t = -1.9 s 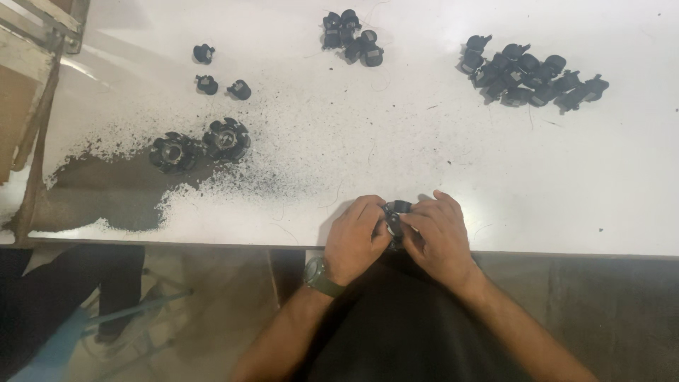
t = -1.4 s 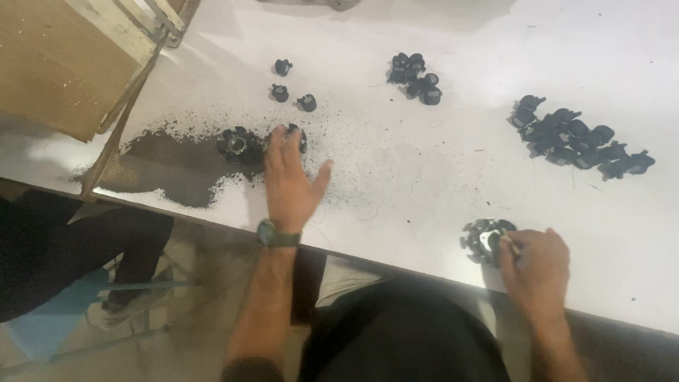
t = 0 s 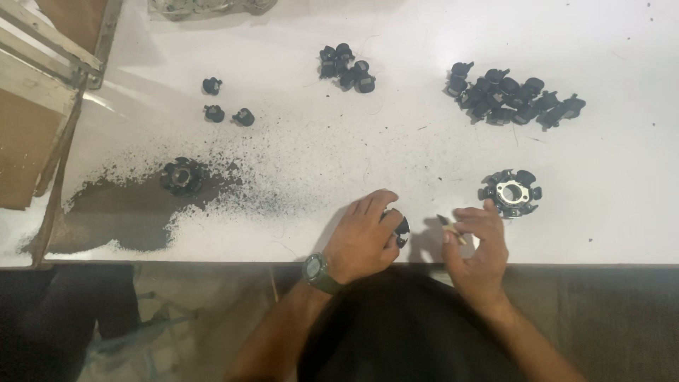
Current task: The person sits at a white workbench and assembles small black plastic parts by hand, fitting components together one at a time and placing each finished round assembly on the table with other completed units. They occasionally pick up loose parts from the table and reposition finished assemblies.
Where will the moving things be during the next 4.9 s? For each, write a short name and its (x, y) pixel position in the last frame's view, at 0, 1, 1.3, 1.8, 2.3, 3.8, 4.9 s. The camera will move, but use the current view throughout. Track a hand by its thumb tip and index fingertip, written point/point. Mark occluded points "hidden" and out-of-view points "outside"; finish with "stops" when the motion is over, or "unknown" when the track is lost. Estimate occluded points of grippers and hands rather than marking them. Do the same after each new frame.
black round stator with metal hub: (388, 226) (385, 237) (386, 234) (388, 233) (386, 235) (389, 241) (391, 241)
small blade tool with cream handle: (451, 228) (406, 241) (407, 239) (409, 241) (406, 241) (409, 247) hidden
left hand: (390, 238)/(397, 218) (382, 239)/(381, 230) (390, 236)/(386, 230) (384, 231)/(382, 226) (379, 233)/(375, 230) (381, 234)/(378, 226) (381, 240)/(379, 233)
right hand: (450, 232)/(459, 225) (401, 244)/(401, 230) (402, 239)/(402, 229) (402, 242)/(403, 231) stops

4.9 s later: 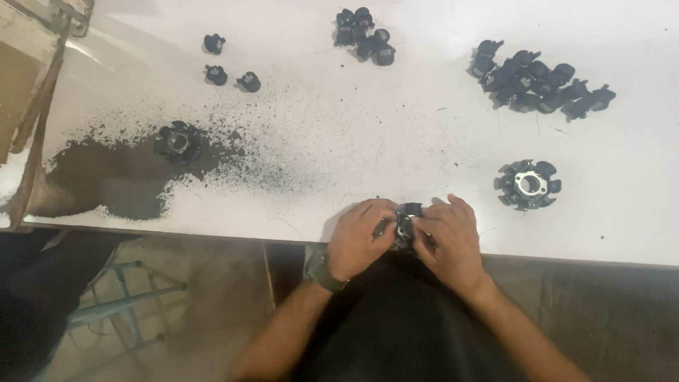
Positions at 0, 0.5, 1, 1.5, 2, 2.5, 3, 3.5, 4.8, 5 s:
black round stator with metal hub: (403, 226) (503, 194) (511, 189) (519, 188) stops
black round stator with metal hub: (178, 141) (178, 141) (264, 163) (388, 221) stops
small blade tool with cream handle: hidden (519, 191) (531, 186) (537, 186) (499, 214) (418, 222) (411, 232) (408, 226) (422, 216) (417, 218)
left hand: (394, 224)/(391, 217) (136, 129)/(112, 126) (268, 172)/(204, 124) (390, 250)/(401, 181) (416, 227)/(404, 212) (394, 222)/(387, 211) (385, 222)/(382, 212) (390, 228)/(389, 218) (377, 224)/(367, 216) (387, 216)/(378, 205)
right hand: (415, 231)/(418, 220) (516, 197)/(524, 198) (528, 191)/(537, 195) (532, 185)/(543, 186) (500, 218)/(512, 212) (411, 222)/(417, 209) (403, 230)/(406, 217) (402, 226)/(403, 214) (414, 215)/(419, 207) (407, 217)/(412, 207)

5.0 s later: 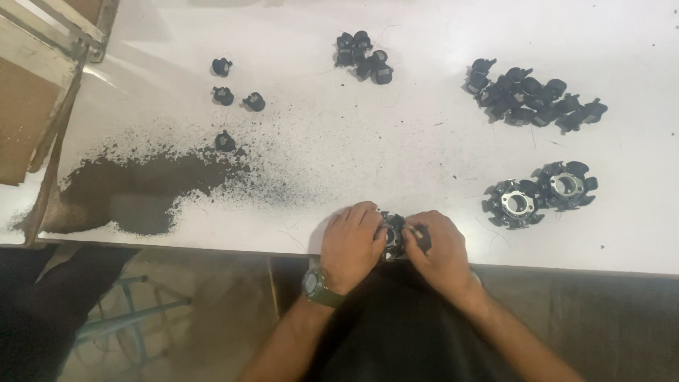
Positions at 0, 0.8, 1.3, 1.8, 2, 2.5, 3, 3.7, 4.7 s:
black round stator with metal hub: (565, 185) (565, 185) (565, 185) (565, 185) (565, 185) (565, 185) (567, 187) (534, 197) hidden
black round stator with metal hub: (389, 235) (387, 238) (390, 240) (388, 239) (388, 239) (392, 240) (477, 220) (517, 199) hidden
small blade tool with cream handle: (416, 232) hidden hidden hidden hidden (434, 211) (445, 201) (460, 186) hidden
left hand: (386, 230)/(378, 220) (378, 238)/(383, 226) (380, 229)/(380, 221) (375, 237)/(374, 231) (376, 234)/(376, 231) (384, 235)/(354, 197) (485, 252)/(486, 184) (449, 219)/(433, 158) (432, 191)/(429, 180)
right hand: (406, 232)/(411, 221) (405, 232)/(408, 224) (400, 246)/(403, 232) (398, 247)/(398, 235) (396, 244)/(395, 233) (429, 214)/(437, 205) (562, 217)/(579, 189) (504, 219)/(544, 195) (441, 229)/(470, 171)

